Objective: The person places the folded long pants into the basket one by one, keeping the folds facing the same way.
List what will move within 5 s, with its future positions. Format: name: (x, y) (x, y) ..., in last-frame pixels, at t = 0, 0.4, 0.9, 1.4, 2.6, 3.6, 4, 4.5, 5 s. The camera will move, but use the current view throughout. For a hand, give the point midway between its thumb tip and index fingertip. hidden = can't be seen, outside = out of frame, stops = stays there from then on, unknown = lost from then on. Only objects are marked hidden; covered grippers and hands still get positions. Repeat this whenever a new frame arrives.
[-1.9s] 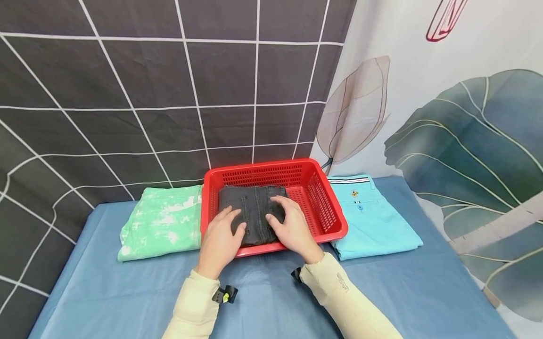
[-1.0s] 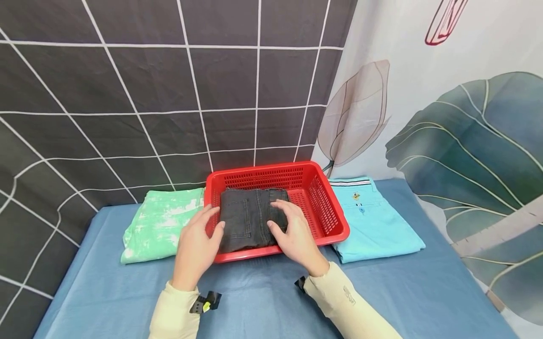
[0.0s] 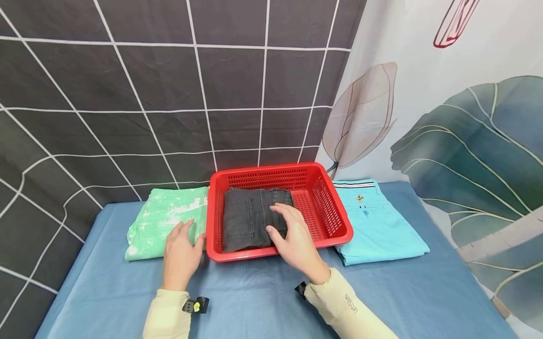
left hand: (198, 228) (202, 229) (202, 233) (205, 236) (196, 247) (151, 242) (154, 243) stops
right hand: (272, 218) (272, 220) (266, 224) (252, 227) (207, 262) (183, 282) stops

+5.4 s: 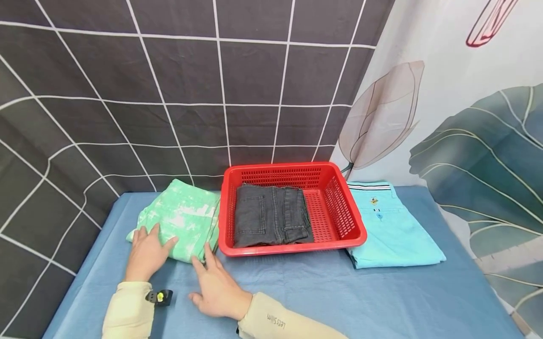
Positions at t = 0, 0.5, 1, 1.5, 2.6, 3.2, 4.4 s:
folded green and white tie-dye pants: (181, 218) (181, 220) (179, 221) (180, 223) (180, 227) stops
left hand: (167, 232) (165, 232) (164, 232) (162, 234) (152, 233) unknown
right hand: (192, 277) (187, 282) (181, 289) (173, 299) (199, 254) (206, 245) (205, 254)

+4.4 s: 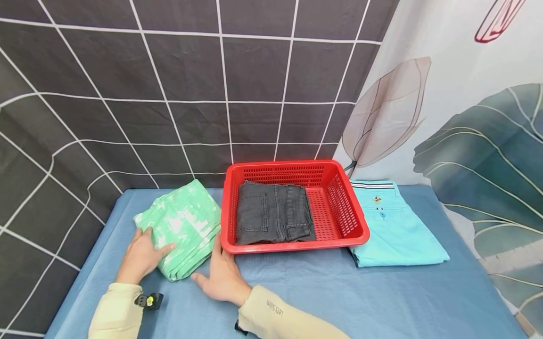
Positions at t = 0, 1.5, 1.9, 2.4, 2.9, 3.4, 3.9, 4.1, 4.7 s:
left hand: (162, 237) (167, 248) (168, 249) (167, 249) (166, 249) (162, 248) (150, 231) stops
right hand: (207, 251) (205, 240) (210, 240) (208, 245) (205, 251) (209, 253) (208, 253) (210, 247) (213, 242)

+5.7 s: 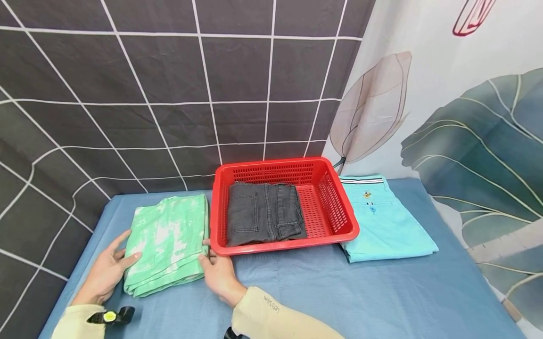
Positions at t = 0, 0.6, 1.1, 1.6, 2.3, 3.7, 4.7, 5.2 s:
folded green and white tie-dye pants: (168, 242) (166, 244) (161, 244) (156, 248) (151, 246) (153, 240) (166, 230) (171, 226)
left hand: (136, 242) (131, 242) (125, 242) (119, 245) (112, 247) (111, 241) (126, 233) (131, 230)
right hand: (201, 249) (200, 250) (198, 252) (193, 257) (190, 259) (194, 255) (208, 248) (216, 242)

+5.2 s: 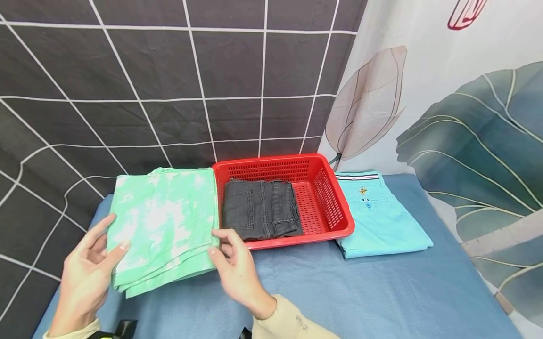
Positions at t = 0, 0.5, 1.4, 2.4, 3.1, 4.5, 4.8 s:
folded green and white tie-dye pants: (165, 225) (175, 222) (194, 212) (209, 208) (218, 205) (231, 200) (236, 197)
left hand: (124, 229) (134, 224) (157, 215) (172, 209) (179, 206) (195, 201) (199, 198)
right hand: (211, 241) (220, 236) (242, 219) (258, 207) (265, 205) (278, 201) (282, 199)

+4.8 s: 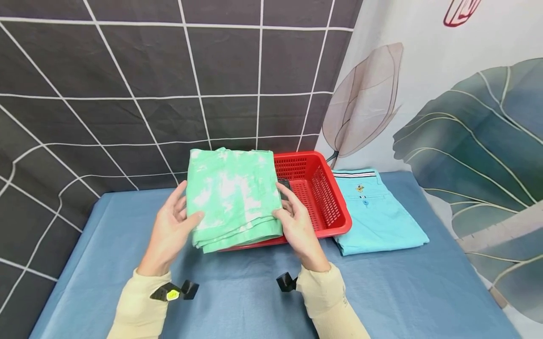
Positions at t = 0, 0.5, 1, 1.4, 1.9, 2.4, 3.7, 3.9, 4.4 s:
folded green and white tie-dye pants: (233, 196) (240, 193) (246, 193) (249, 193) (251, 194) stops
left hand: (196, 197) (203, 193) (210, 192) (215, 192) (218, 194) (220, 194) (236, 206) stops
right hand: (279, 197) (283, 194) (288, 194) (291, 193) (292, 194) (292, 194) (285, 198) (285, 197) (276, 202)

